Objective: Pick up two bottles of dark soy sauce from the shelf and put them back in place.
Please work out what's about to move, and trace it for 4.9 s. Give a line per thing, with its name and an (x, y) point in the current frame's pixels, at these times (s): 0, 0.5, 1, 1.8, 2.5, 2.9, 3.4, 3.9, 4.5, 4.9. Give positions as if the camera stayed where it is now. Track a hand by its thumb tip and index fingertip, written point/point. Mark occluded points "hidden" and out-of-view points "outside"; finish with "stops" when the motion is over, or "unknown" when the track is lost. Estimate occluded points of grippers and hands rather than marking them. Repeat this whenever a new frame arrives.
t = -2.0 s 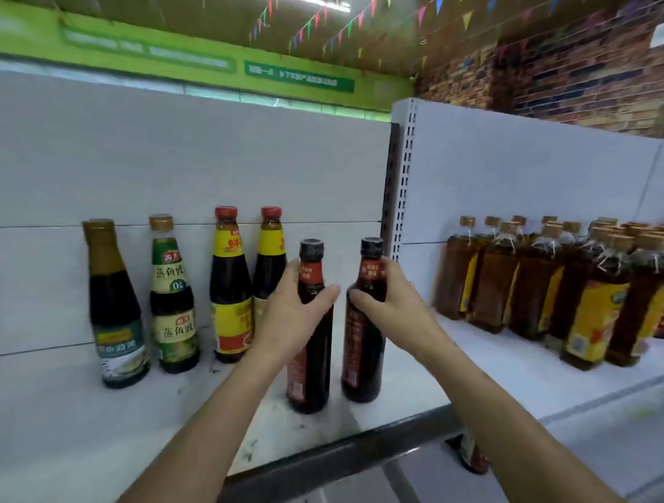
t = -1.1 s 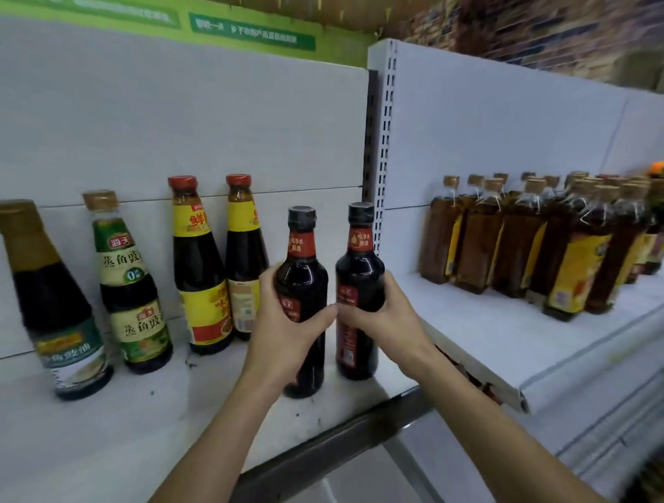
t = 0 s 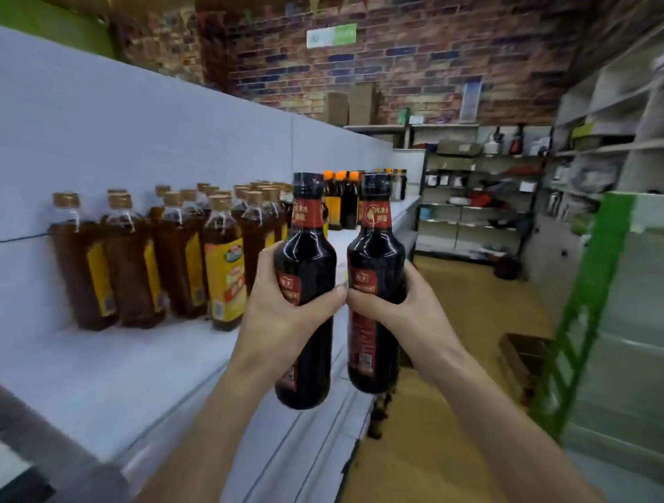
dark soy sauce bottle with red label: (305, 294) (430, 271) (410, 238) (428, 217) (424, 209) (412, 205) (423, 201) (418, 198) (402, 190) (401, 189)
dark soy sauce bottle with red label: (375, 286) (490, 273) (448, 235) (454, 209) (443, 206) (429, 199) (442, 195) (433, 195) (414, 188) (410, 185)
left hand: (346, 290)/(306, 243) (460, 272)/(434, 243) (430, 237)/(412, 218) (442, 214)/(427, 202) (434, 209)/(424, 198) (421, 204)/(410, 194) (430, 200)/(420, 192) (424, 197)/(415, 189) (407, 190)/(400, 182) (404, 187)/(396, 180)
right hand: (344, 293)/(360, 267) (459, 282)/(468, 261) (433, 243)/(443, 232) (442, 216)/(446, 208) (434, 212)/(437, 207) (421, 205)/(422, 200) (433, 201)/(433, 195) (425, 201)/(423, 196) (407, 192)/(404, 187) (406, 190)/(402, 185)

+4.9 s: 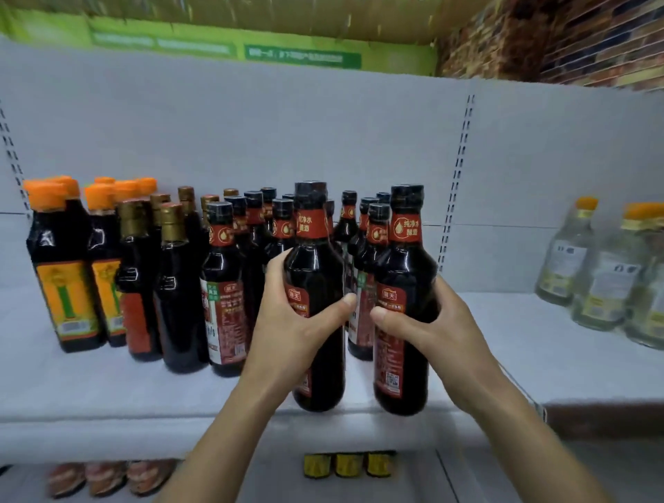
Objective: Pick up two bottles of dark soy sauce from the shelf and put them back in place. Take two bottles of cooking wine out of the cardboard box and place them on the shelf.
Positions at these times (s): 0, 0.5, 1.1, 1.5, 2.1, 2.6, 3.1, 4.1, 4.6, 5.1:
left hand: (355, 300)/(311, 249) (377, 301)/(323, 250) (364, 303)/(320, 259) (361, 304)/(323, 261) (367, 298)/(313, 257) (358, 331)/(300, 283) (414, 406)/(390, 360) outside outside outside
right hand: (374, 316)/(388, 282) (396, 311)/(403, 277) (382, 314)/(392, 280) (386, 315)/(402, 278) (388, 341)/(406, 308) (397, 355)/(412, 317) (434, 400)/(438, 356) outside outside outside

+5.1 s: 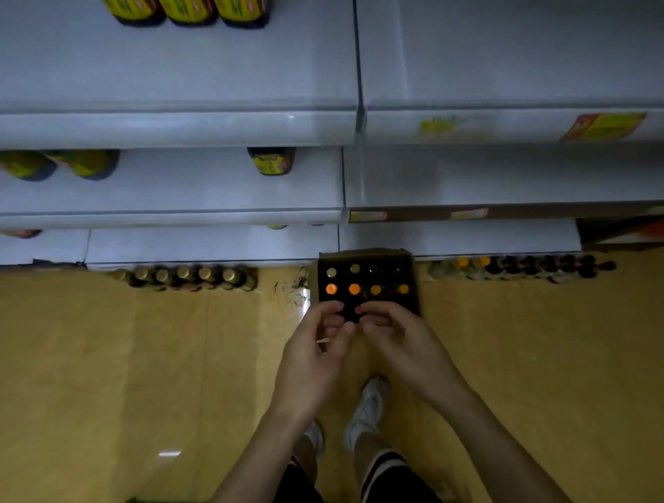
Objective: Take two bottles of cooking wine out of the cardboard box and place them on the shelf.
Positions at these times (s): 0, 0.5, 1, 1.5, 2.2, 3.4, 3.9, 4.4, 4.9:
cooking wine bottle with yellow label: (331, 276) (331, 276) hidden hidden (334, 272) (333, 274) (333, 267) (321, 265) (327, 278)
left hand: (350, 323)/(346, 304) (349, 297)/(348, 285) (346, 282)/(345, 270) (345, 277)/(344, 264) (337, 275)/(340, 261) (338, 264)/(333, 252) (333, 247)/(331, 237) (310, 236)/(312, 230) (326, 238)/(334, 235)
right hand: (366, 325)/(360, 308) (353, 298)/(352, 290) (351, 283)/(349, 273) (349, 274)/(349, 260) (352, 274)/(351, 264) (348, 262)/(351, 258) (363, 249)/(359, 243) (373, 244)/(367, 242) (360, 239)/(354, 242)

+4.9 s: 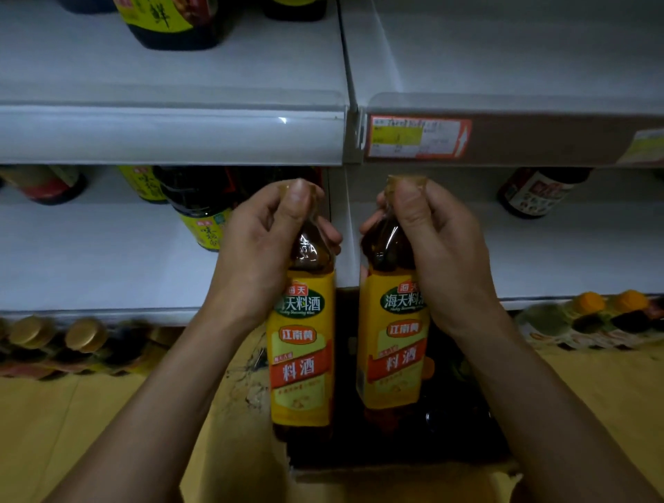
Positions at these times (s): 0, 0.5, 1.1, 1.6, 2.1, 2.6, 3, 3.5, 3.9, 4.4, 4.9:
cooking wine bottle with yellow label: (301, 322) outside hidden hidden hidden hidden hidden hidden hidden hidden hidden
cooking wine bottle with yellow label: (395, 311) (387, 499) hidden hidden hidden hidden hidden hidden hidden hidden hidden
left hand: (297, 184)/(323, 196) (269, 302)/(298, 320) unknown
right hand: (402, 179)/(379, 202) (360, 308)/(334, 337) unknown

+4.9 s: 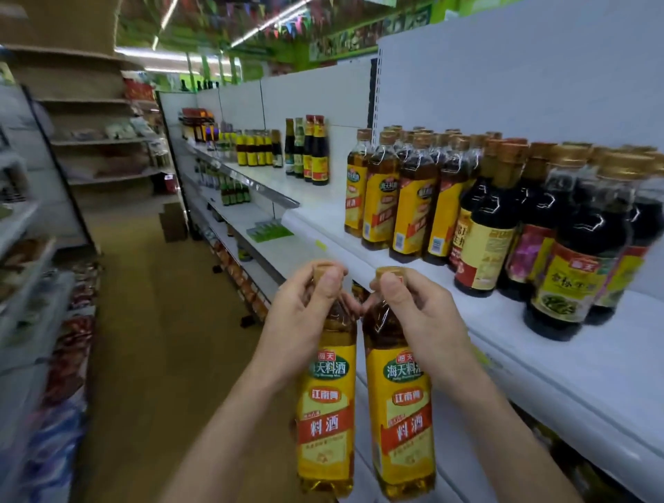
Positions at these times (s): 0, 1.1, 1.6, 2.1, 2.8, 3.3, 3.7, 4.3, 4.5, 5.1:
cooking wine bottle with yellow label: (326, 388) (361, 284) (325, 227) (327, 188) (349, 183) (318, 169) (297, 164) (316, 172) (319, 170) (331, 170)
cooking wine bottle with yellow label: (399, 389) (421, 304) (377, 248) (384, 211) (403, 200) (357, 188) (315, 175) (317, 172) (316, 169) (322, 175)
left hand: (337, 272)/(347, 275) (381, 192)/(395, 200) (344, 144)/(362, 156) (334, 111)/(351, 119) (355, 113)/(370, 119) (323, 106)/(337, 113) (306, 110)/(315, 114) (328, 124)/(337, 126) (333, 125)/(340, 127) (339, 137)/(350, 133)
right hand: (387, 275)/(370, 288) (433, 202)/(415, 216) (387, 159)/(378, 177) (401, 120)/(398, 142) (416, 120)/(411, 140) (363, 120)/(362, 136) (320, 117)/(323, 134) (326, 122)/(329, 136) (321, 124)/(327, 135) (325, 135)/(344, 124)

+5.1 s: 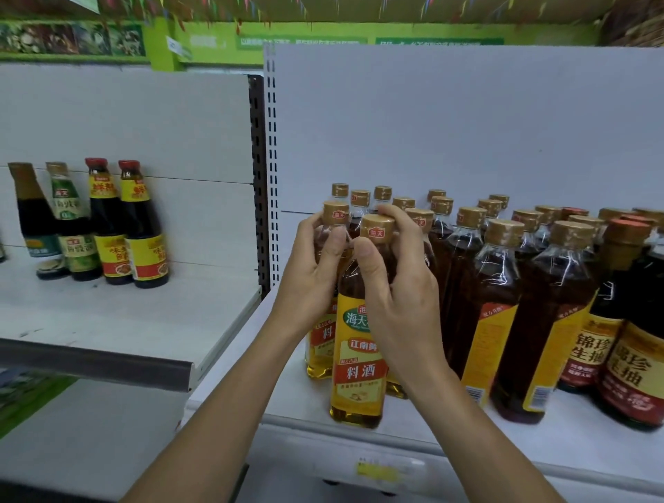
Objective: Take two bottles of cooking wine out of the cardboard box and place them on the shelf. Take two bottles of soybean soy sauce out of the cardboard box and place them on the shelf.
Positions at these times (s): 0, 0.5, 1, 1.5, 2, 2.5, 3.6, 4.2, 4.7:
cooking wine bottle with yellow label: (329, 296) (335, 285) (344, 258) (344, 258) (344, 258) hidden hidden hidden hidden
left hand: (341, 227)/(338, 212) (343, 258)/(322, 223) (333, 264)/(322, 234) (332, 302)/(350, 292) outside unknown
right hand: (364, 238)/(376, 205) (365, 262)/(396, 219) (373, 309)/(409, 248) (436, 351)/(452, 295) outside unknown

